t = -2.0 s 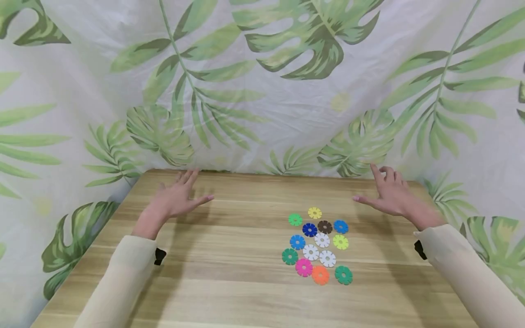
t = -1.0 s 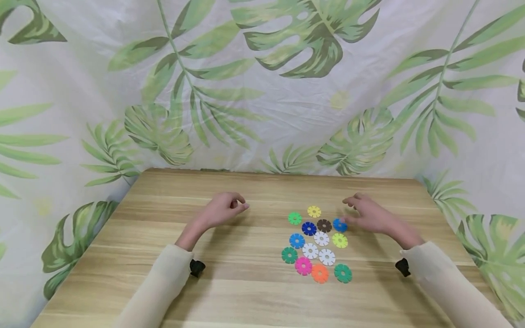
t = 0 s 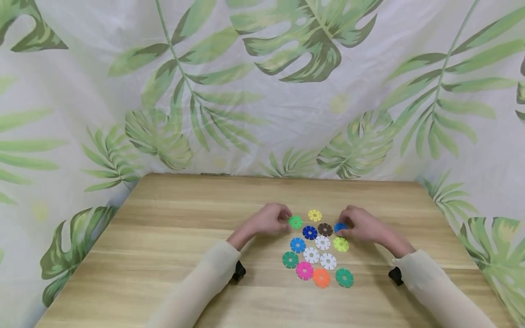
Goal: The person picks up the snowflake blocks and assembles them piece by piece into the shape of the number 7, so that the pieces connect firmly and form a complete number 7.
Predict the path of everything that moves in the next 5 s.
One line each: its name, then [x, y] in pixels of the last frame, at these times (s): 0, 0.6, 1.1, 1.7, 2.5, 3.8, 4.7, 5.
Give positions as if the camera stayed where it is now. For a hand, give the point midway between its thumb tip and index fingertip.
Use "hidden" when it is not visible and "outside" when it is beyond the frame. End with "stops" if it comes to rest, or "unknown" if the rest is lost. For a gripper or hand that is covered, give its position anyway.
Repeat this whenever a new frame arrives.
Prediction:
light green snowflake block: [295, 222] [296, 222] [295, 223] [292, 223] [287, 221] [283, 232] stops
blue snowflake block: [340, 229] [341, 228] [341, 227] [337, 221] [313, 219] [296, 232] stops
left hand: [281, 222] [287, 221] [286, 224] [280, 220] [274, 219] [272, 231] stops
right hand: [326, 228] [327, 228] [327, 227] [326, 218] [306, 221] [289, 234] stops

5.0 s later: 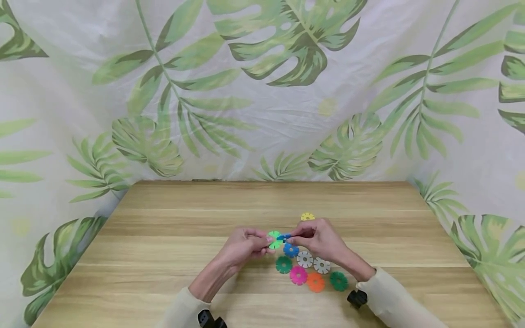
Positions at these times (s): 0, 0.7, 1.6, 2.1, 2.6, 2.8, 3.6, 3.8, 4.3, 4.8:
blue snowflake block: [284, 237] [279, 244] [277, 245] [276, 245] [278, 243] [278, 242] [279, 244] stops
brown snowflake block: [318, 232] [318, 232] [318, 230] [316, 227] [309, 228] [306, 230] [292, 243] [292, 244] [292, 244] [291, 248]
right hand: [278, 240] [307, 231] [308, 231] [307, 225] [303, 226] [299, 229] [287, 241] [285, 242] stops

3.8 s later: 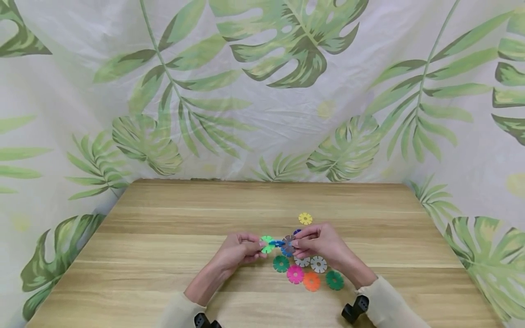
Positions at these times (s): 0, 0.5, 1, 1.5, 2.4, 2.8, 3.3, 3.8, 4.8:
brown snowflake block: [290, 243] [289, 243] [289, 247] [288, 247] [286, 246] [287, 240] [283, 237] stops
right hand: [283, 241] [284, 241] [282, 243] [282, 243] [282, 243] [300, 237] [317, 240] stops

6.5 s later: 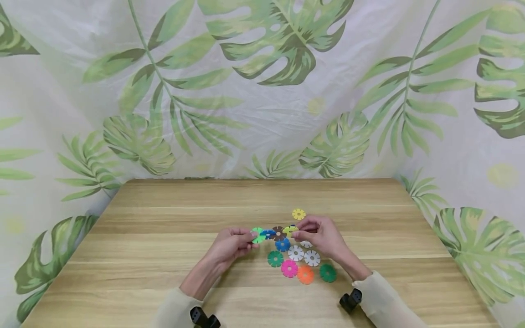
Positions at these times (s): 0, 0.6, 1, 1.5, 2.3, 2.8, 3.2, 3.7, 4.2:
light green snowflake block: [258, 236] [259, 239] [259, 237] [251, 228] [248, 231] [244, 231] [241, 229] stops
blue snowflake block: [267, 234] [269, 236] [268, 234] [261, 227] [259, 231] [254, 230] [251, 228] stops
brown snowflake block: [278, 233] [279, 235] [277, 234] [271, 228] [268, 232] [264, 231] [262, 228] stops
lime yellow snowflake block: [290, 231] [289, 232] [288, 229] [282, 227] [279, 230] [274, 229] [273, 226] stops
yellow snowflake block: [299, 214] [299, 214] [299, 214] [298, 214] [297, 214] [299, 212] [290, 211] [286, 222] [285, 227]
left hand: [248, 234] [249, 237] [250, 237] [240, 225] [238, 230] [234, 229] [231, 229] stops
right hand: [284, 233] [284, 235] [283, 233] [281, 223] [288, 213] [290, 213] [285, 207] [280, 218] [278, 223]

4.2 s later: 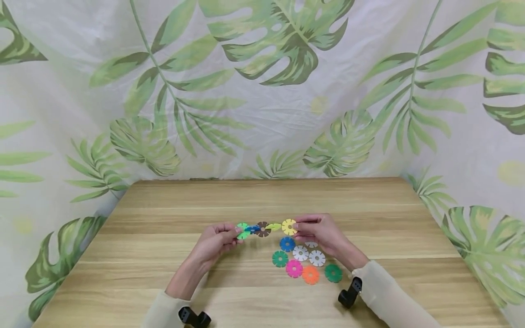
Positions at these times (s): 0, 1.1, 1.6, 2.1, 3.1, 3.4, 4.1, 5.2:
light green snowflake block: [243, 231] [245, 234] [247, 235] [249, 234] [246, 240] [251, 246] [249, 243] [248, 235]
blue snowflake block: [253, 229] [255, 235] [258, 235] [259, 233] [257, 238] [260, 241] [254, 233] [250, 224]
brown snowflake block: [262, 229] [265, 237] [267, 237] [269, 234] [266, 238] [269, 238] [259, 226] [252, 217]
lime yellow snowflake block: [274, 227] [275, 237] [277, 236] [278, 233] [276, 235] [277, 233] [263, 218] [254, 210]
yellow snowflake block: [289, 227] [287, 238] [289, 237] [289, 233] [286, 234] [287, 229] [268, 210] [255, 200]
left hand: [233, 230] [235, 232] [237, 232] [239, 232] [235, 239] [238, 245] [238, 245] [238, 239]
right hand: [282, 223] [280, 233] [281, 232] [281, 229] [278, 229] [277, 222] [301, 233] [319, 272]

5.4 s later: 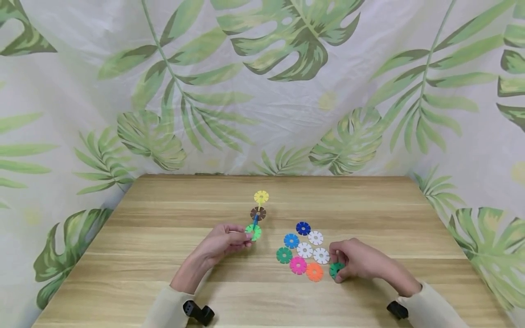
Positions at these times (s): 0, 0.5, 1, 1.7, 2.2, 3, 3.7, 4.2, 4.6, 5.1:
dark green snowflake block: [336, 270] [304, 245] [282, 232] [275, 233] [275, 234] [272, 229] stops
right hand: [323, 270] [296, 245] [277, 234] [269, 233] [270, 235] [267, 233] [280, 239] [309, 254] stops

